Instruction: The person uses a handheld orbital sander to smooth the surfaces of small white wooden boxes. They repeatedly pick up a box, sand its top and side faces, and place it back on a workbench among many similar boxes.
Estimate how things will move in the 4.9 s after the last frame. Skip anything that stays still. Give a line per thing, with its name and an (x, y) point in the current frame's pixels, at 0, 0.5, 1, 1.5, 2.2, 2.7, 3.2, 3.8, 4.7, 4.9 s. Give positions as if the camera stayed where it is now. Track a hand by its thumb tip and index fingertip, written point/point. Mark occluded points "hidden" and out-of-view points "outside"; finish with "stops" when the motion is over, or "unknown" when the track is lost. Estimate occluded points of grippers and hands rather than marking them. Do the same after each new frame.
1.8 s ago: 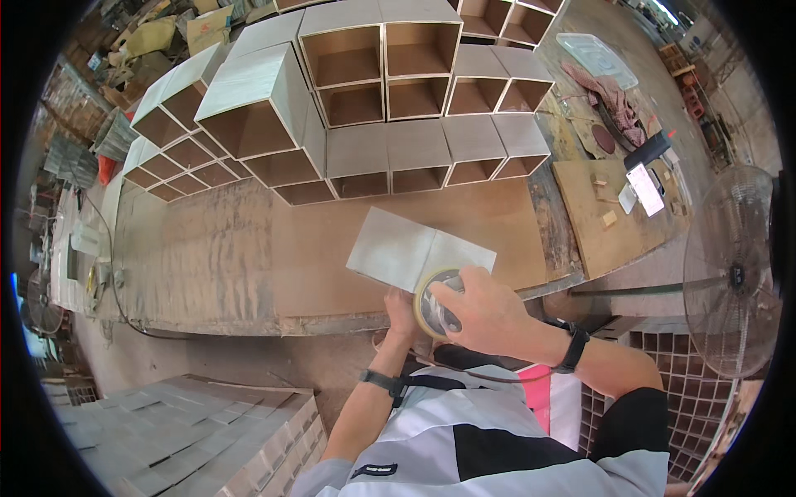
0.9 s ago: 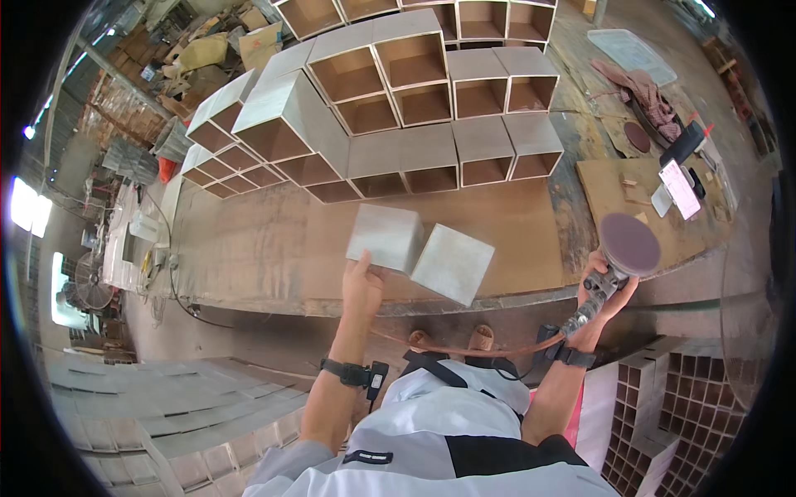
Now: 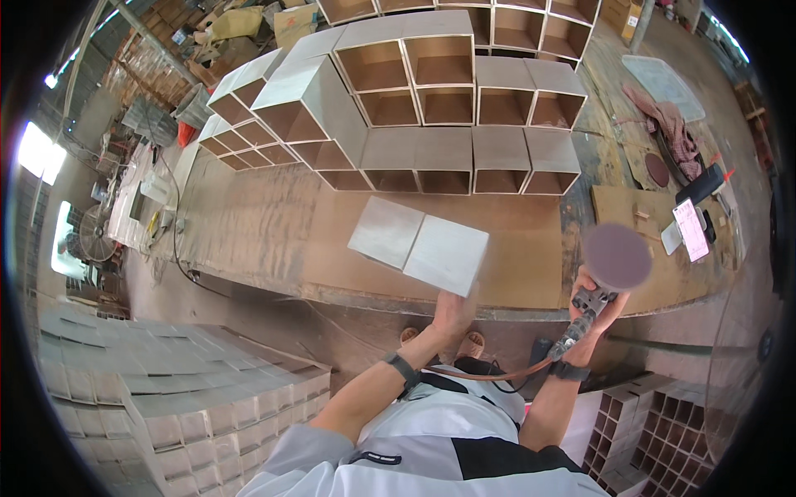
handheld orbital sander: (611, 267) (609, 249) (378, 245) (375, 230) (461, 226) (434, 267) (591, 271) (586, 297) (532, 201) (445, 212)
small white wooden box: (386, 232) (386, 232) (373, 239) (378, 253) (394, 243) (389, 241) (389, 242) (388, 242) (428, 265) (424, 268)
small white wooden box: (446, 256) (453, 254) (470, 264) (486, 273) (470, 273) (466, 248) (458, 262) (446, 258) (408, 241) (411, 239)
left hand: (475, 288)/(476, 270) (419, 298)/(400, 278) (441, 273)/(430, 248) (449, 287)/(440, 258) (442, 286)/(443, 267) (439, 281)/(438, 266) (425, 287)/(426, 272) (416, 280)/(416, 273) (418, 272)/(441, 275) (420, 297)/(402, 277)
right hand: (627, 276)/(613, 260) (636, 252)/(621, 235) (390, 260)/(375, 222) (383, 236)/(375, 206) (462, 240)/(461, 206) (441, 275)/(438, 246) (602, 268)/(615, 262) (604, 307)/(593, 289) (529, 209)/(547, 161) (455, 222)/(454, 171)

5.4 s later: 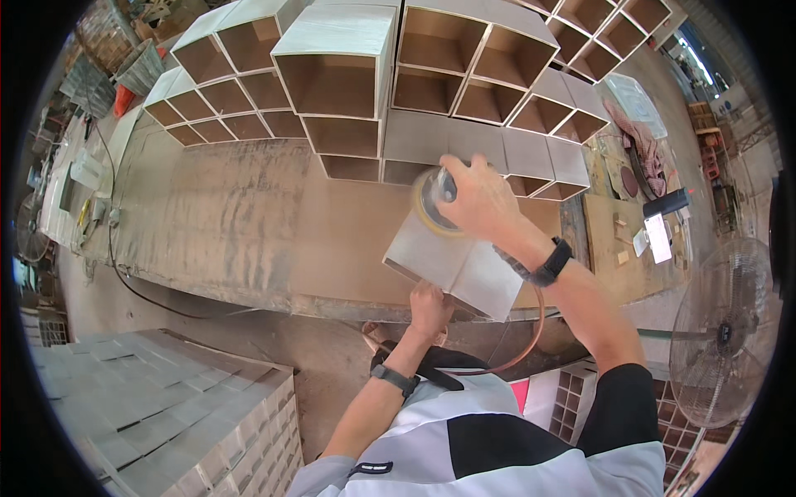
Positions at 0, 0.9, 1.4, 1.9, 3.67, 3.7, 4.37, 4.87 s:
handheld orbital sander: (440, 199) (506, 249) (475, 301) (626, 237) (591, 299) (591, 302) (601, 269) (608, 288)
small white wooden box: (486, 283) (483, 283) (496, 265) (472, 276) (180, 70) (184, 65) (171, 58) (171, 58)
small white wooden box: (427, 251) (421, 245) (419, 245) (401, 240) (148, 80) (150, 76) (141, 75) (141, 75)
small white wooden box: (442, 35) (442, 35) (442, 35) (442, 35) (442, 35) (442, 35) (442, 35) (379, 25)
small white wooden box: (516, 52) (516, 52) (516, 52) (516, 52) (516, 52) (516, 52) (516, 52) (465, 36)
left hand: (446, 298)/(447, 284) (442, 299)/(441, 286) (440, 292)/(439, 278) (419, 294)/(420, 287) (173, 79)/(165, 85) (175, 78)/(167, 85) (448, 105)/(427, 67) (441, 24)/(408, 27)
right hand: (442, 211)/(441, 178) (501, 266)/(505, 232) (483, 314)/(477, 285) (638, 243)/(646, 225) (600, 327)/(581, 304) (599, 326)/(580, 303) (615, 288)/(602, 267) (622, 303)/(612, 289)

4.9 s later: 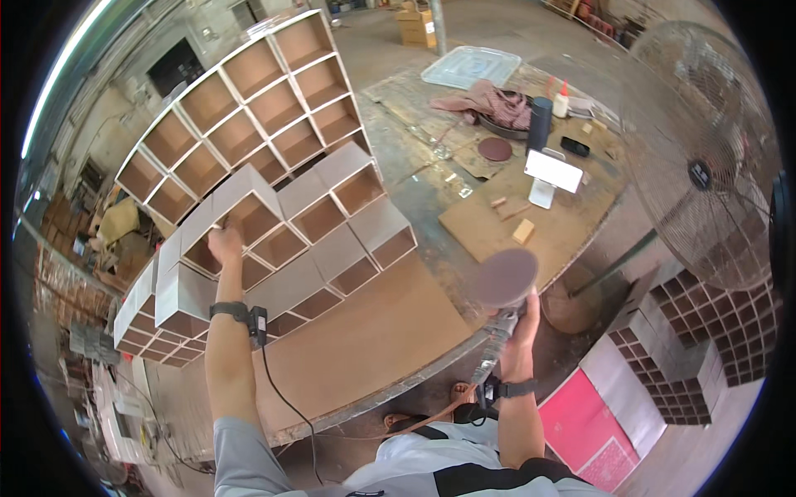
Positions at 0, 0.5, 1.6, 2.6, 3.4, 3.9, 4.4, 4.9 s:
handheld orbital sander: (505, 288) (474, 283) (299, 376) (351, 339) (355, 352) (500, 290) (505, 294) (380, 281)
small white wooden box: (209, 242) (287, 343) hidden (327, 367) (322, 366) (326, 366) (360, 368) (392, 354)
small white wooden box: (249, 209) (347, 332) (408, 333) (388, 363) (366, 362) (382, 349) (329, 330) (337, 354)
left hand: (235, 211)/(227, 225) (301, 352)/(302, 336) (398, 369)/(389, 359) (376, 374)/(366, 361) (371, 373)/(362, 358) (370, 377)/(365, 368) (340, 365)/(346, 355) (353, 392)/(362, 388)
right hand: (535, 288)/(514, 284) (500, 269)/(484, 259) (306, 371)/(290, 351) (355, 354)/(347, 334) (362, 356)/(361, 342) (514, 287)/(514, 276) (526, 292)/(504, 292) (378, 278)/(376, 238)

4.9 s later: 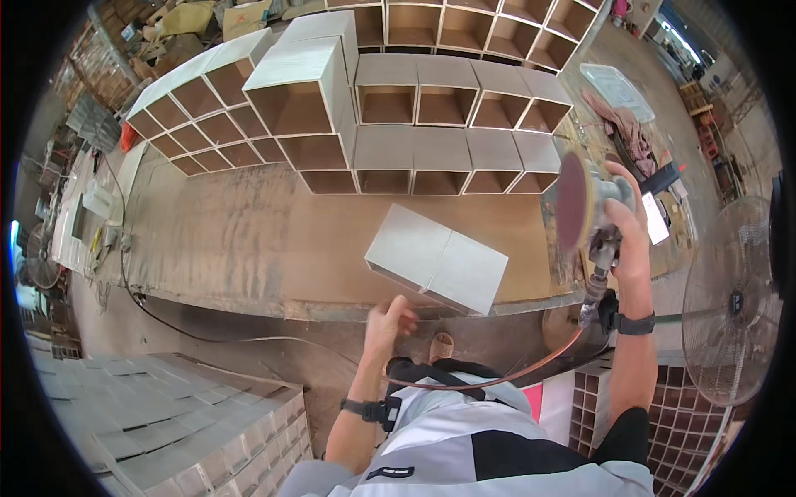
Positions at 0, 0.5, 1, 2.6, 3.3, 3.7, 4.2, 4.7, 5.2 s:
handheld orbital sander: (592, 204) (395, 255) (400, 214) (589, 218) (606, 251) (603, 244) (601, 244) (605, 245) (595, 243)
small white wooden box: (469, 275) (483, 281) (472, 287) (470, 259) (477, 255) (477, 255) (477, 255) (471, 255) (447, 249)
small white wooden box: (408, 246) (394, 239) (407, 260) (404, 248) (400, 257) (389, 257) stops
left hand: (407, 295)/(410, 295) (440, 282)/(438, 268) (441, 288)/(438, 272) (445, 281)/(442, 272) (377, 263)/(378, 249) (367, 269)/(368, 257) (449, 291)/(445, 299) (502, 283)/(497, 268) (486, 275)/(477, 276)
right hand: (609, 202)/(603, 169) (405, 261)/(394, 226) (401, 222)/(398, 193) (601, 219)/(609, 203) (617, 263)/(610, 249) (616, 258)/(603, 239) (615, 255)/(602, 238) (620, 258)/(607, 241) (611, 256)/(596, 240)

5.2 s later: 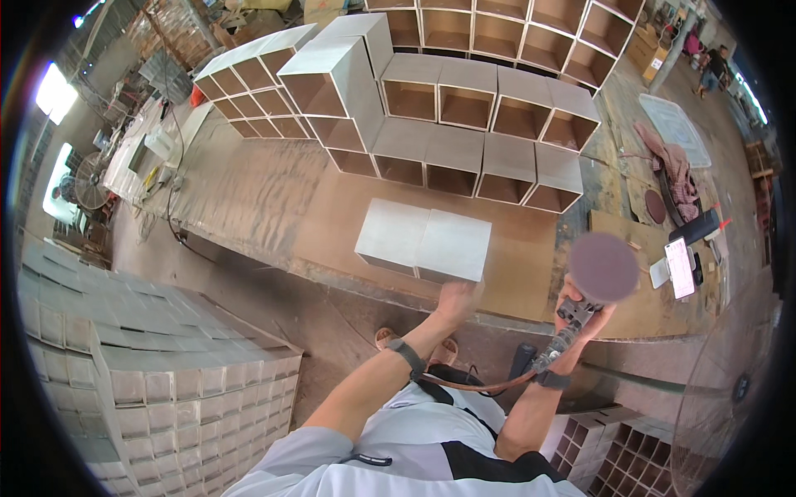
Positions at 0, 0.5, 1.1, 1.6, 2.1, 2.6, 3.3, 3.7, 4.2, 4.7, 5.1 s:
handheld orbital sander: (598, 276) (594, 273) (584, 244) (396, 222) (380, 240) (444, 226) (441, 265) (570, 241) (586, 301) (526, 210) (374, 230)
small white wooden box: (454, 248) (458, 248) (470, 250) (478, 273) (484, 250) (472, 272) (473, 247) (462, 256) (400, 212) (393, 230) (386, 228)
small white wooden box: (392, 235) (392, 235) (405, 238) (398, 242) (391, 233) (411, 245) (408, 245) (400, 241) (453, 256) (450, 260) (461, 272)
left hand: (485, 283)/(479, 283) (469, 300)/(448, 289) (441, 274)/(436, 262) (449, 279)/(445, 252) (451, 272)/(441, 246) (448, 276)/(445, 251) (441, 271)/(440, 255) (433, 278)/(430, 262) (404, 241)/(420, 233) (409, 278)/(390, 259) (423, 268)/(426, 251)
right hand: (612, 294)/(601, 273) (616, 280)/(593, 268) (600, 271)/(598, 246) (407, 234)/(398, 190) (385, 250)/(377, 222) (446, 233)/(452, 202) (450, 263)/(455, 233) (574, 244)/(603, 229) (609, 309)/(596, 299) (530, 210)/(547, 170) (382, 239)/(377, 205)

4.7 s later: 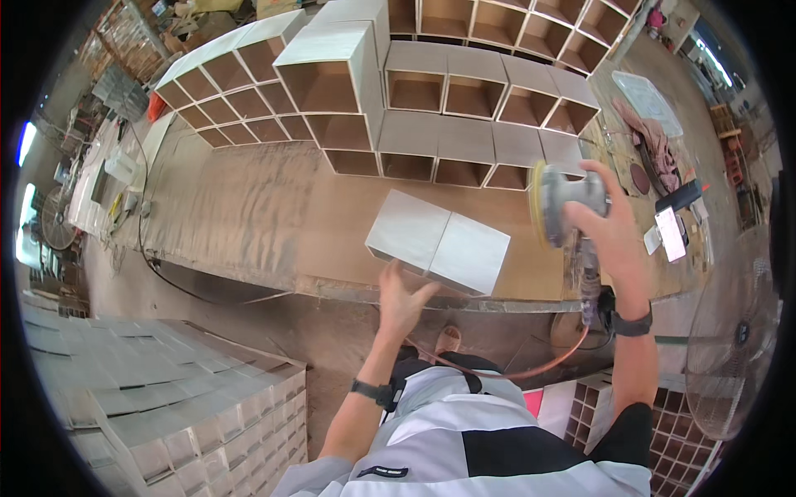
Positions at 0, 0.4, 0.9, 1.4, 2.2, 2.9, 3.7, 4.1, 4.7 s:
handheld orbital sander: (567, 205) (405, 237) (396, 212) (447, 259) (504, 218) (631, 235) (591, 237) (598, 265) (591, 260)
small white wooden box: (407, 231) (397, 230) (400, 244) (413, 234) (408, 231) (364, 236) (197, 26) (211, 27) (208, 24)
small white wooden box: (470, 255) (484, 265) (477, 275) (478, 245) (468, 257) (433, 251) (253, 3) (265, 9) (263, 10)
left hand: (432, 279)/(406, 262) (443, 266)/(444, 250) (446, 277)/(444, 258) (444, 282)/(444, 272) (430, 276)/(436, 261) (400, 280)/(394, 277) (230, 25)/(225, 35) (244, 22)/(238, 34) (217, 42)/(207, 44)
right hand: (574, 206)/(581, 165) (415, 246)/(405, 210) (399, 216)/(399, 191) (455, 269)/(451, 240) (509, 216)/(513, 192) (640, 252)/(628, 233) (599, 259)/(588, 232) (604, 284)/(596, 260) (603, 285)/(584, 262)

